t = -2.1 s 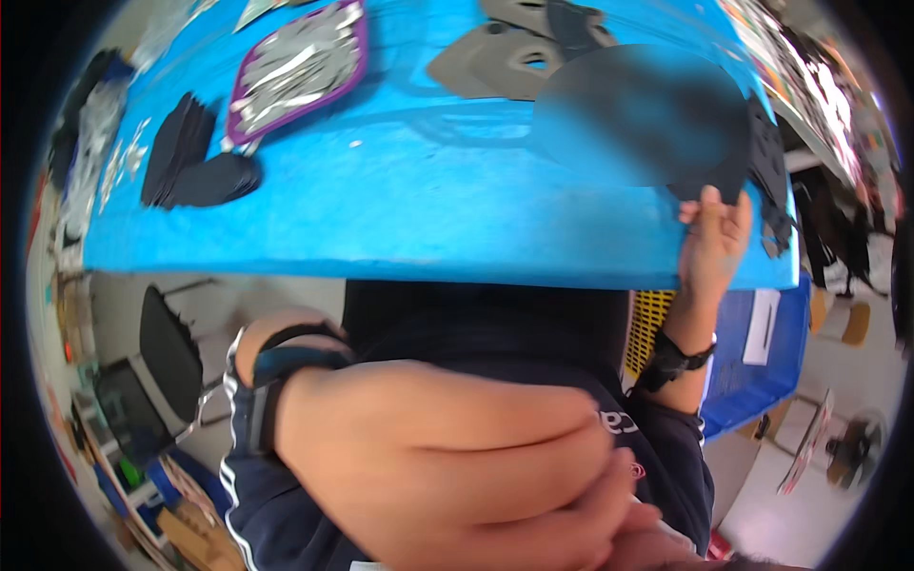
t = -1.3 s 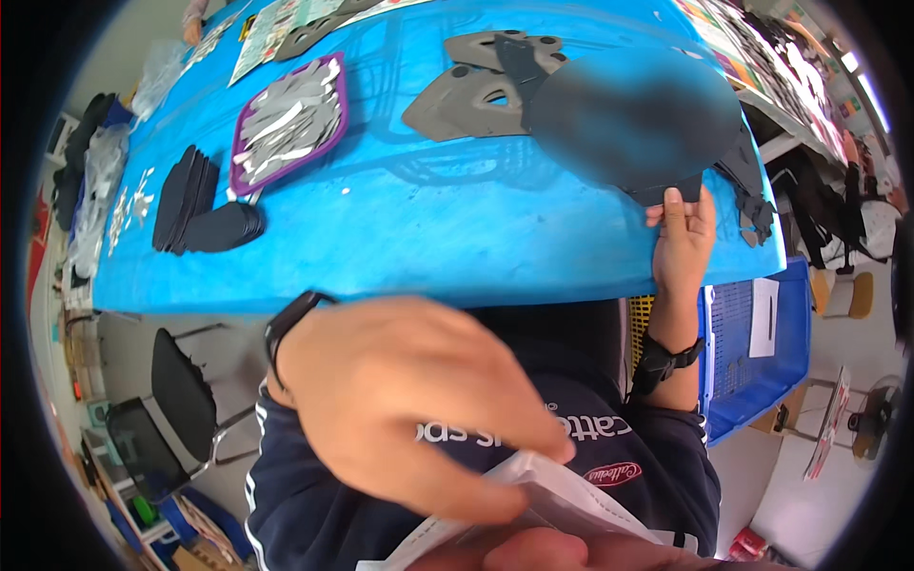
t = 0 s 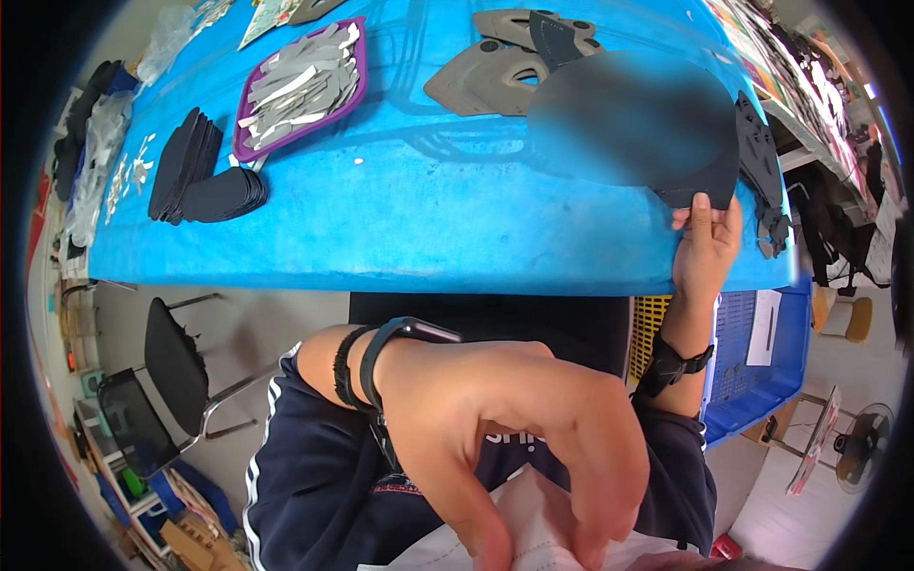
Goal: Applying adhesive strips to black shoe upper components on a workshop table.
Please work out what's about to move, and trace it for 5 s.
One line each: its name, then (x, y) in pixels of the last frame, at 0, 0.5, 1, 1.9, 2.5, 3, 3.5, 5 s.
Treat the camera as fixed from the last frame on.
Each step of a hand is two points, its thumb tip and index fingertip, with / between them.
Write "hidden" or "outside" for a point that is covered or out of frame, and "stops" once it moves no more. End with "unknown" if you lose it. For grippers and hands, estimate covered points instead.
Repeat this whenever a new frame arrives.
black shoe upper with cutouts: (657, 140) (663, 130) (657, 118) (765, 140) (529, 211) (541, 197) (536, 195) (693, 105)
left hand: outside/(603, 535) (285, 50)/(288, 36) (335, 94)/(341, 77) (445, 282)/(475, 243) (430, 277)/(405, 262) (438, 259)/(417, 244) (435, 257)/(417, 243) (303, 60)/(305, 41)
right hand: (696, 195)/(703, 174) (713, 205)/(721, 188) (709, 205)/(716, 187) (748, 228)/(764, 206) (604, 216)/(637, 158) (593, 224)/(606, 174) (589, 221)/(607, 165) (725, 203)/(738, 183)

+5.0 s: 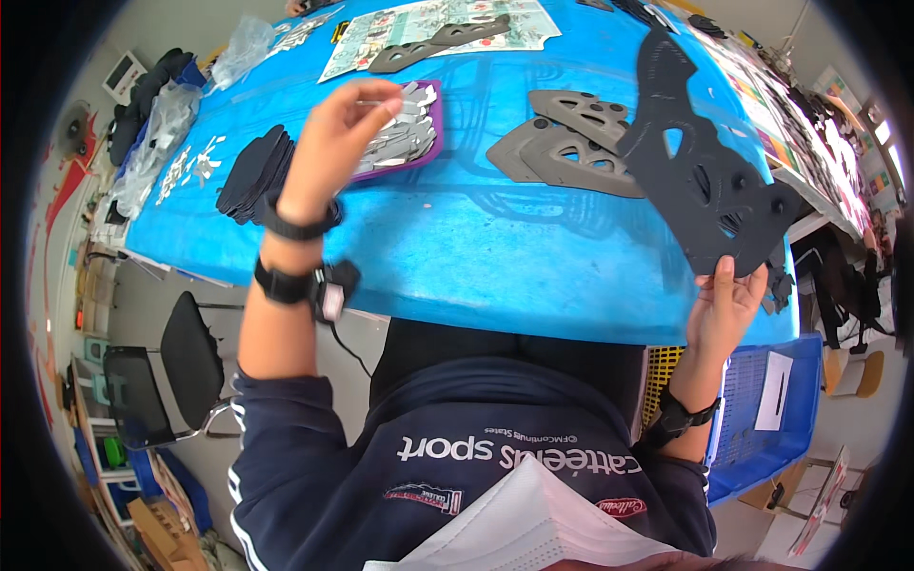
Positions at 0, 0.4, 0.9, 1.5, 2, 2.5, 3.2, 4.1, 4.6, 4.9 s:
black shoe upper with cutouts: (697, 178) (674, 196) (691, 206) (690, 214) (690, 210) (694, 220) (542, 301) (522, 324) stops
long white adhesive strip: hidden hidden (528, 207) (531, 277) (554, 277) (536, 287) hidden (503, 294) stops
left hand: (397, 113)/(398, 97) (378, 131)/(373, 122) (497, 221)/(507, 211) (500, 292)/(518, 269) (554, 286)/(569, 271) (496, 292)/(510, 275) (454, 304)/(453, 271) (458, 293)/(445, 278) stops
right hand: (721, 259)/(734, 242) (709, 267)/(719, 252) (715, 268)/(724, 254) (716, 271)/(726, 255) (715, 270)/(726, 254) (716, 271)/(728, 254) (631, 271)/(632, 241) (596, 294)/(612, 296) stops

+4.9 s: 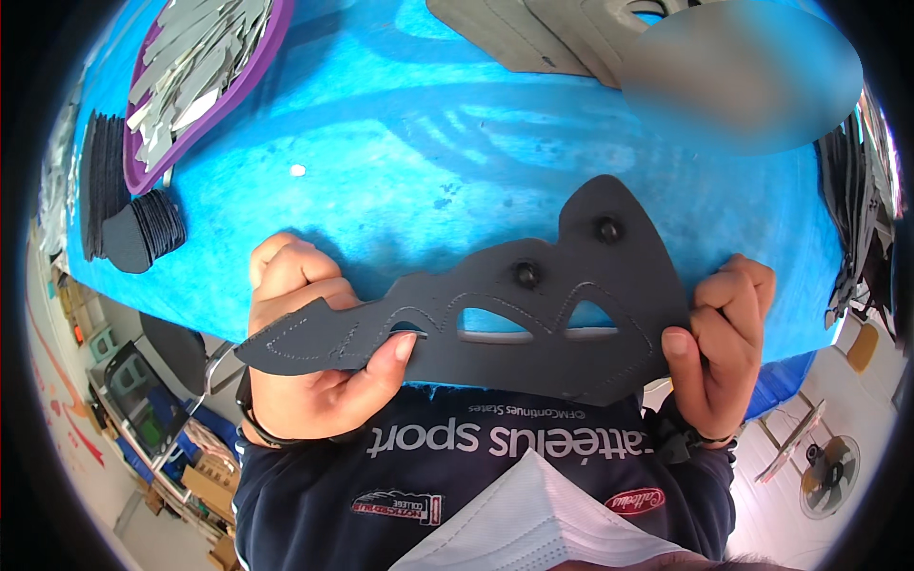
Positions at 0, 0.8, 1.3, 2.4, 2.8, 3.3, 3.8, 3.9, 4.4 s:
black shoe upper with cutouts: (521, 307) (510, 288) (555, 276) (644, 223) stops
long white adhesive strip: (497, 337) (500, 333) (523, 438) (666, 375) (666, 375) (666, 375) hidden hidden hidden
oval white and black patch: hidden hidden hidden (126, 206) hidden (650, 568) (650, 300) (648, 300) (639, 295)
left hand: (406, 334)/(372, 323) (420, 352)/(375, 333) (478, 455)/(392, 406) (129, 239)/(100, 184) unknown
right hand: (654, 333)/(687, 332) (652, 330)/(684, 329) (614, 457)/(659, 403) outside outside outside/(795, 553) (710, 341)/(728, 321) (708, 344)/(725, 318) (708, 336)/(719, 308)

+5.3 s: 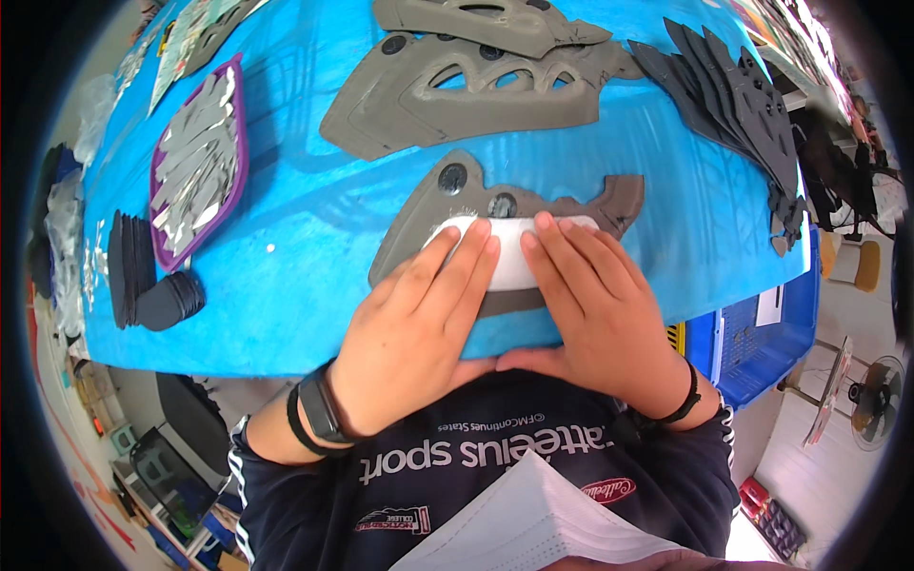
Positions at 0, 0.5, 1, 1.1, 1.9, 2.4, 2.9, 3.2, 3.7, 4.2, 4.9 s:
black shoe upper with cutouts: (500, 228) (503, 240) (632, 211) (568, 205) (755, 85) (761, 108) stops
black shoe upper with cutouts: (486, 20) (486, 20) (486, 20) (486, 20) (486, 20) (486, 20) (486, 20) (486, 20) (486, 20) (499, 6) outside
long white adhesive strip: hidden hidden (670, 345) (575, 333) hidden hidden hidden hidden hidden hidden hidden
left hand: (484, 357)/(489, 247) (452, 346)/(449, 265) (435, 404)/(377, 271) (473, 375)/(456, 277) (528, 50)/outside (555, 522)/(585, 508) unknown
right hand: (522, 351)/(539, 245) (510, 338)/(547, 257) (729, 322)/(746, 260) (678, 309)/(684, 242) (800, 111)/(821, 113) outside outside outside outside outside (711, 420)/(738, 379)

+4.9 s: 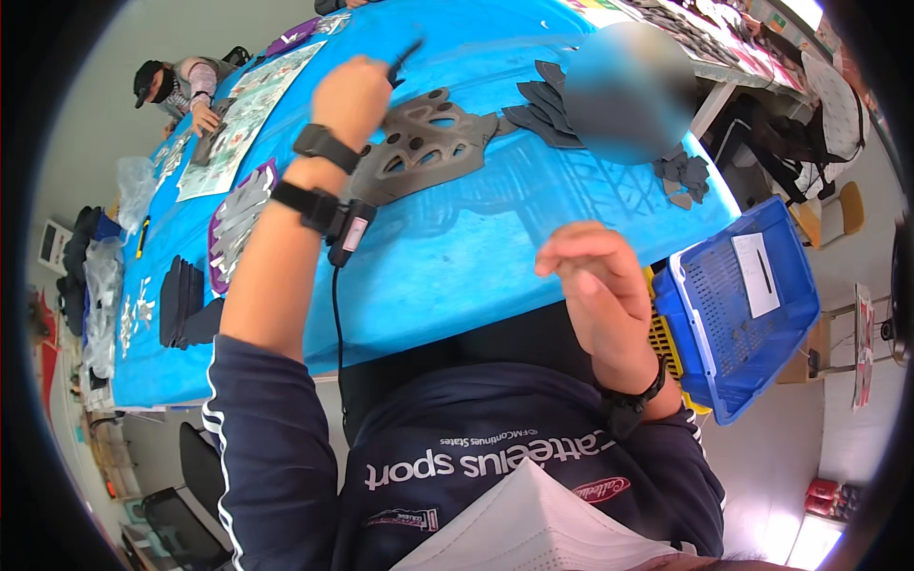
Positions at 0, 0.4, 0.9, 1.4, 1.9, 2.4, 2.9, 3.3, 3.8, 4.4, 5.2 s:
black shoe upper with cutouts: (400, 64) (415, 209) (344, 428) (370, 390) (406, 390) (375, 320) (370, 321) (417, 270) (468, 173) (467, 186) (463, 211)
left hand: (378, 86)/(378, 77) (303, 229)/(294, 201) (368, 350)/(368, 320) (418, 340)/(413, 314) (361, 371)/(348, 342) (280, 345)/(265, 304) (289, 337)/(271, 296) (299, 289)/(268, 247) (256, 242)/(255, 235) (239, 231)/(240, 201) (377, 307)/(353, 254)
right hand: (572, 294)/(557, 244) (500, 235)/(503, 195) (530, 276)/(501, 220) (444, 344)/(412, 305) (572, 214)/(570, 191) (703, 162)/(703, 158) (704, 172)/(689, 150) (536, 267)/(534, 246) (562, 209)/(562, 184) (570, 208)/(566, 191) (575, 217)/(570, 194)

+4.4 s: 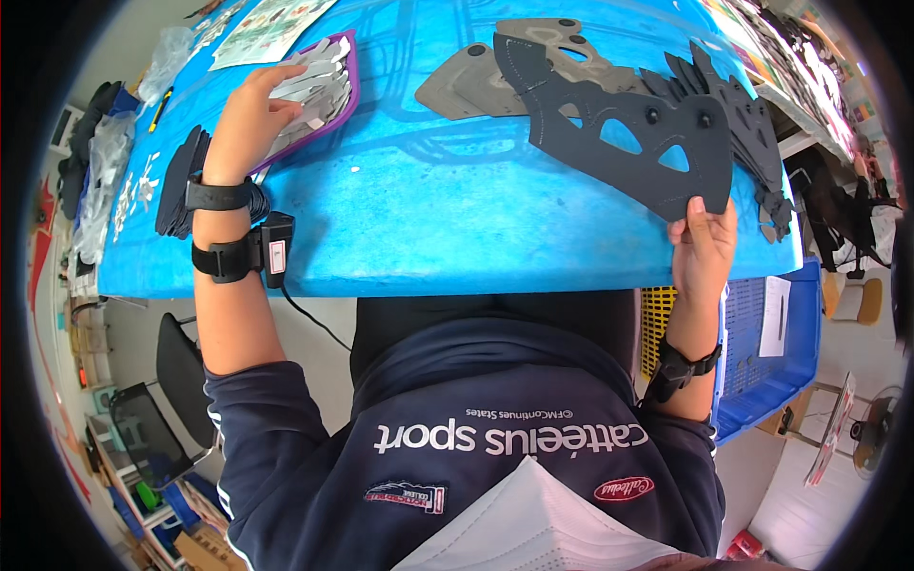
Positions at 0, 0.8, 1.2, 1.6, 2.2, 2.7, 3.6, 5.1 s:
black shoe upper with cutouts: (628, 136) (623, 167) (548, 209) (537, 209) (541, 210) (540, 208) (520, 207) (675, 164)
short white adhesive strip: hidden (475, 227) (475, 232) (476, 238) (477, 244) (477, 241) (443, 226) hidden
left hand: (291, 101)/(302, 66) (469, 234)/(458, 161) (453, 261)/(432, 249) (449, 259)/(428, 256) (444, 260)/(423, 252) (448, 255)/(429, 250) (425, 235)/(407, 182) (308, 51)/(309, 36)
right hand: (694, 199)/(695, 180) (700, 211)/(701, 187) (659, 208)/(668, 169) (598, 223)/(618, 204) (599, 227)/(627, 212) (597, 229)/(621, 214) (610, 239)/(621, 233) (724, 236)/(737, 221)

